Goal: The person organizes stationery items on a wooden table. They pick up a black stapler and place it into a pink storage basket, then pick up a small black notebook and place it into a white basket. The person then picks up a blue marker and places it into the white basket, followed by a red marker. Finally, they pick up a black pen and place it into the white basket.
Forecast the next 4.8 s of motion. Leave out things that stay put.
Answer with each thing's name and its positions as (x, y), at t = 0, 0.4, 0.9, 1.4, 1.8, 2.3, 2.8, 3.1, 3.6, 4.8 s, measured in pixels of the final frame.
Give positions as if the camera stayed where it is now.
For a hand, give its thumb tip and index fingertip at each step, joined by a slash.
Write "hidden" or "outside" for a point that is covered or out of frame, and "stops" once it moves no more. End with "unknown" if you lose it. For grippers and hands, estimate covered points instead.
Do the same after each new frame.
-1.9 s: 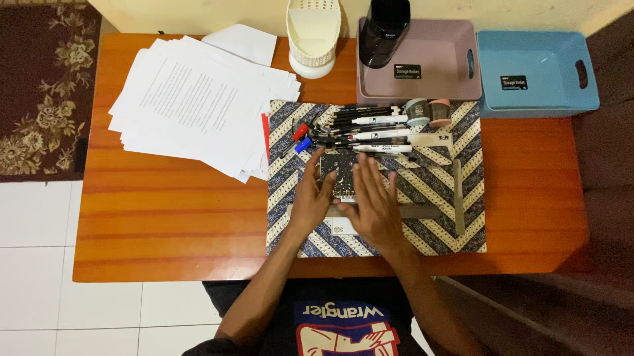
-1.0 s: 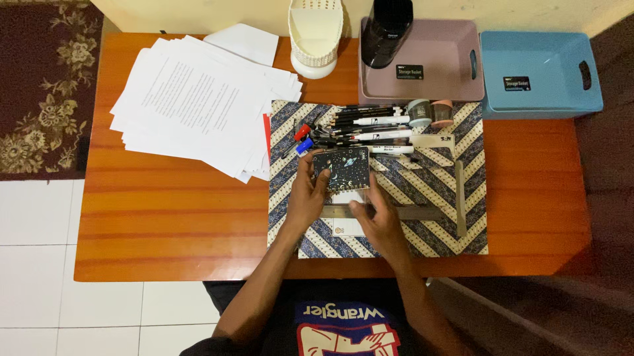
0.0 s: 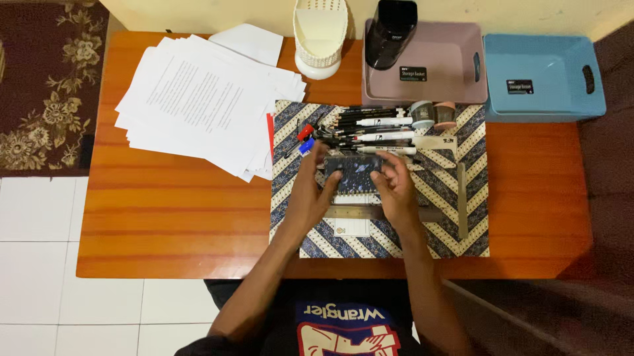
small black spiral notebook: (353, 174) (346, 178) (357, 178) (360, 185) (358, 180) (347, 176) (345, 176) (354, 175) (353, 176) (343, 185)
left hand: (338, 176)/(317, 142) (343, 177)/(341, 169) (343, 180)/(344, 171) (352, 201)/(357, 161) (340, 186)/(347, 175) (339, 199)/(339, 163) (333, 188)/(339, 160) (333, 186)/(337, 160) (344, 197)/(350, 170) (343, 179)/(341, 157)
right hand: (373, 172)/(379, 153) (347, 190)/(359, 156) (366, 187)/(382, 156) (368, 180)/(364, 168) (366, 191)/(364, 174) (362, 182)/(353, 169) (347, 200)/(352, 167) (362, 195)/(377, 167) (359, 190)/(358, 174) (331, 218)/(352, 161)

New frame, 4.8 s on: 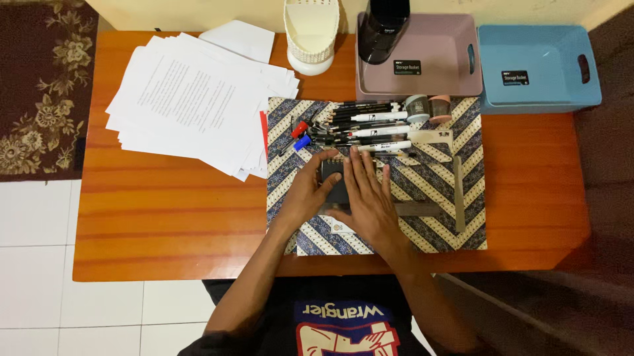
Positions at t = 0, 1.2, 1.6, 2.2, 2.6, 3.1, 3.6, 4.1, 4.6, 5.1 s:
small black spiral notebook: (339, 182) (355, 166) (338, 144) (330, 113) outside (305, 5) (304, 5) (308, 22) stops
left hand: (339, 177)/(336, 154) (330, 167)/(313, 138) (324, 156)/(321, 133) (311, 104)/(309, 84) outside outside (281, 6)/outside (294, 37)/(294, 6) (308, 159)/(309, 148) (300, 160)/(290, 145)
right hand: (328, 216)/(348, 158) (366, 171)/(368, 158) (326, 191)/(333, 171) (337, 105)/(335, 90) outside outside (318, 2)/outside (330, 55)/(326, 37) (399, 162)/(397, 149) (395, 156)/(394, 143)

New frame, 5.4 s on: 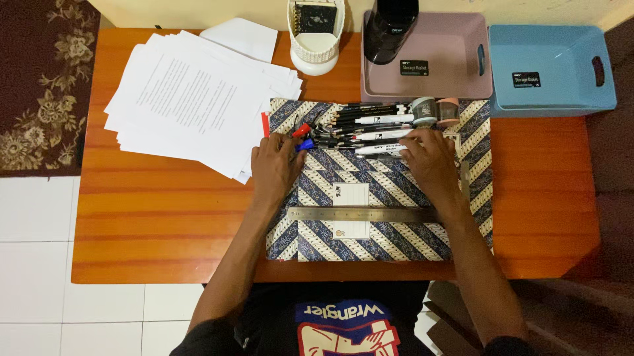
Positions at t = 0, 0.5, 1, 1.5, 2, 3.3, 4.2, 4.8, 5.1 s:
white marker with blue tip: (383, 149) (371, 166) (366, 178) (362, 187) (357, 186) (362, 171) (363, 174) (358, 168) (364, 167)
blue marker cap: (305, 144) (326, 172) (333, 180) (334, 183) (333, 186) (336, 168) hidden hidden hidden
left hand: (304, 151)/(297, 141) (324, 180)/(320, 170) (330, 186)/(328, 178) (331, 190)/(335, 177) (333, 191)/(332, 181) (344, 187)/(346, 152) (343, 182)/(346, 166) (338, 175)/(338, 167) (341, 173)/(339, 164)
right hand: (401, 155)/(402, 142) (388, 173)/(391, 158) (380, 186)/(383, 171) (360, 191)/(365, 179) (354, 190)/(359, 181) (356, 178)/(364, 163) (358, 179)/(362, 168) (353, 181)/(368, 148) (371, 179)/(390, 148)

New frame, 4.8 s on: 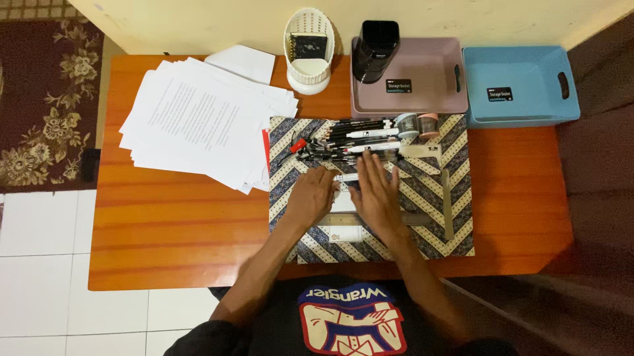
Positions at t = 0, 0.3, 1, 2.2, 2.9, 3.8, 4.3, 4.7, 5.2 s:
left hand: (334, 184)/(334, 176) (337, 182)/(334, 173) (339, 181)/(340, 169) (344, 182)/(345, 169) (341, 182)/(343, 168) (334, 180)/(337, 171) (336, 182)/(337, 170) (339, 182)/(339, 165) (346, 194)/(341, 158)
right hand: (349, 189)/(361, 158) (365, 187)/(382, 158) (361, 177)/(357, 166) (355, 188)/(376, 156) (353, 190)/(368, 158) (341, 196)/(348, 162) (352, 190)/(366, 159) (357, 180)/(356, 165) (355, 182)/(350, 169)

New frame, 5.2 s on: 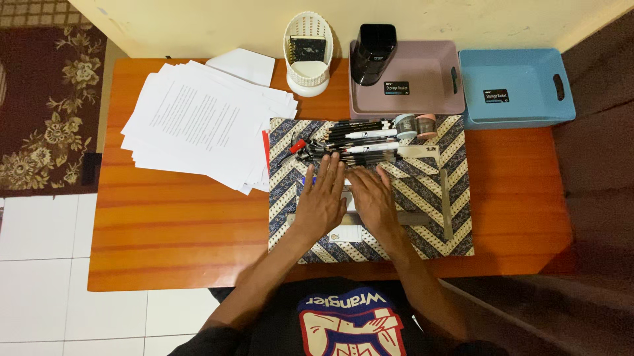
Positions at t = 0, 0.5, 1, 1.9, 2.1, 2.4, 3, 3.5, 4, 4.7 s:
white marker with blue tip: (348, 182) (354, 182) (352, 184) (351, 184) (347, 184) (347, 182) (349, 184) (350, 184) (357, 178) (358, 173)
blue marker cap: (308, 181) (329, 183) hidden hidden hidden hidden hidden hidden hidden hidden
left hand: (345, 197)/(340, 163) (336, 192)/(323, 157) (344, 197)/(341, 166) (342, 191)/(342, 171) (336, 190)/(342, 171) (341, 191)/(339, 166) (345, 196)/(335, 158) (340, 196)/(330, 162) (334, 184)/(339, 169) (336, 181)/(340, 166)
right hand: (354, 187)/(349, 173) (358, 183)/(356, 174) (355, 187)/(354, 178) (358, 185)/(354, 174) (345, 192)/(352, 173) (355, 187)/(353, 175) (353, 186)/(353, 177) (352, 186)/(354, 176) (345, 190)/(360, 151) (357, 186)/(380, 152)

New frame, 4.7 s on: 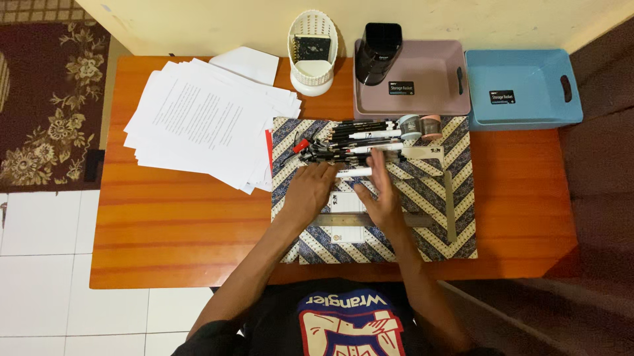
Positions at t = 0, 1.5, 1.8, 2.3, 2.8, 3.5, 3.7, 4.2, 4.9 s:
white marker with blue tip: (358, 172) (308, 41) (303, 34) (297, 26) (292, 19) (293, 32) stops
blue marker cap: hidden (311, 28) outside outside (288, 8) (291, 20) stops
white marker with red tip: (377, 147) (377, 147) (377, 147) (377, 147) (377, 147) (377, 147) (372, 151) (363, 156) (355, 169)
red marker cap: (301, 145) (301, 145) (301, 145) (301, 145) (301, 145) (302, 148) (302, 148) (315, 155) (326, 166)
left hand: (335, 180)/(340, 165) (311, 38)/(311, 13) outside outside (284, 15)/outside (296, 148)/(294, 137) (298, 151)/(295, 141) (312, 157)/(309, 148) (321, 171)/(325, 157)
right hand: (357, 185)/(380, 151) (310, 46)/(313, 43) (298, 2)/outside (294, 10)/(296, 2) (303, 10)/outside (377, 159)/(376, 143) (378, 158)/(376, 144) (368, 162)/(368, 147) (348, 177)/(350, 162)

